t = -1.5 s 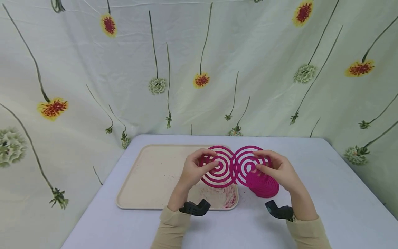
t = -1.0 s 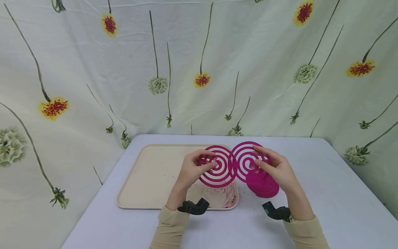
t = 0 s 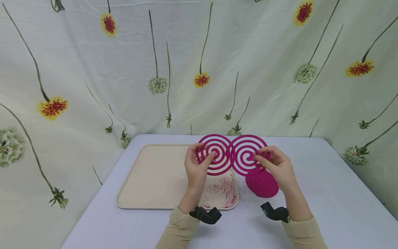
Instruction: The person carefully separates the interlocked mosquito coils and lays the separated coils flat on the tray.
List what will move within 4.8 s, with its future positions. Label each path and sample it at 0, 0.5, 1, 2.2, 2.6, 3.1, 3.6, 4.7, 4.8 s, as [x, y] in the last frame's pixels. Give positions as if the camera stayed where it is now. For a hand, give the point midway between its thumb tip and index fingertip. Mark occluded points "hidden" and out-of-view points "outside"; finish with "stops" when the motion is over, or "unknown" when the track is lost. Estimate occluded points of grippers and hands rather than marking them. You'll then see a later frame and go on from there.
magenta spiral mosquito coil: [215, 155] [217, 156] [218, 155] [216, 150] [213, 150] [205, 147] [198, 147] [192, 151] [192, 151]
magenta spiral mosquito coil: [249, 155] [252, 152] [252, 149] [252, 147] [249, 149] [244, 152] [241, 148] [226, 151] [226, 150]
left hand: [200, 147] [203, 146] [204, 149] [199, 145] [194, 143] [187, 141] [179, 141] [176, 147] [176, 146]
right hand: [249, 155] [252, 151] [254, 149] [255, 147] [253, 149] [254, 147] [249, 152] [232, 151] [230, 151]

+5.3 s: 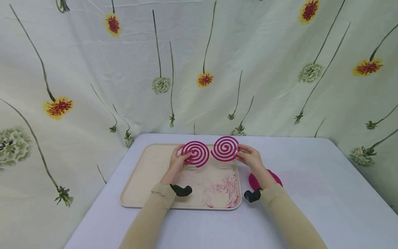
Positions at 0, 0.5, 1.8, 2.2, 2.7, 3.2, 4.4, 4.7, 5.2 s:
magenta spiral mosquito coil: [225, 149] [223, 153] [220, 157] stops
left hand: [179, 148] [178, 150] [177, 147] [193, 145] [222, 154] [239, 166] [246, 175] [247, 175] [249, 176]
right hand: [229, 148] [225, 151] [231, 152] [244, 151] [262, 155] [269, 160] [266, 170] [267, 173] [268, 175]

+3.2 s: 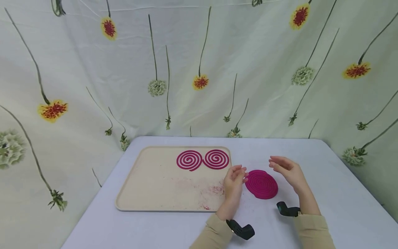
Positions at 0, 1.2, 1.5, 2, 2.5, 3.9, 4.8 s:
interlocked pair of magenta mosquito coils: [262, 184] [262, 184] [262, 184] [263, 185] [264, 186] [244, 167] [229, 160]
left hand: [235, 167] [242, 176] [243, 176] [245, 178] [245, 178] [224, 165] [208, 155]
right hand: [264, 161] [262, 171] [262, 174] [264, 176] [265, 177] [250, 155] [235, 157]

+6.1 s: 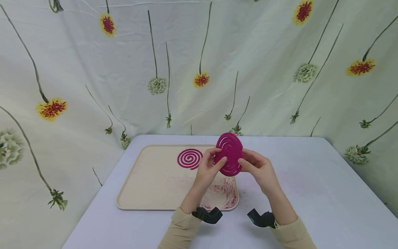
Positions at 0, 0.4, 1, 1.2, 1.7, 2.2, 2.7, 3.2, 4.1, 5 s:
interlocked pair of magenta mosquito coils: [229, 154] [228, 156] [228, 156] [228, 155] [230, 157] [230, 158] [231, 160] [231, 163] stops
left hand: [216, 154] [217, 153] [217, 154] [218, 154] [220, 156] [219, 156] [220, 157] [221, 160] stops
right hand: [232, 155] [224, 157] [224, 156] [222, 156] [224, 155] [224, 156] [225, 156] [225, 159] stops

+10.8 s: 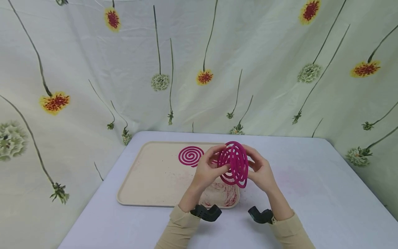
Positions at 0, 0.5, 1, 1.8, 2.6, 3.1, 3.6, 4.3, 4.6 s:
interlocked pair of magenta mosquito coils: [234, 165] [233, 163] [232, 168] [234, 168] [233, 165] [234, 153] [237, 145] [234, 164] [233, 155]
left hand: [219, 155] [205, 149] [207, 154] [209, 163] [211, 159] [211, 149] [216, 150] [213, 161] [212, 153]
right hand: [231, 157] [241, 151] [240, 153] [241, 162] [238, 160] [241, 151] [243, 149] [240, 162] [240, 154]

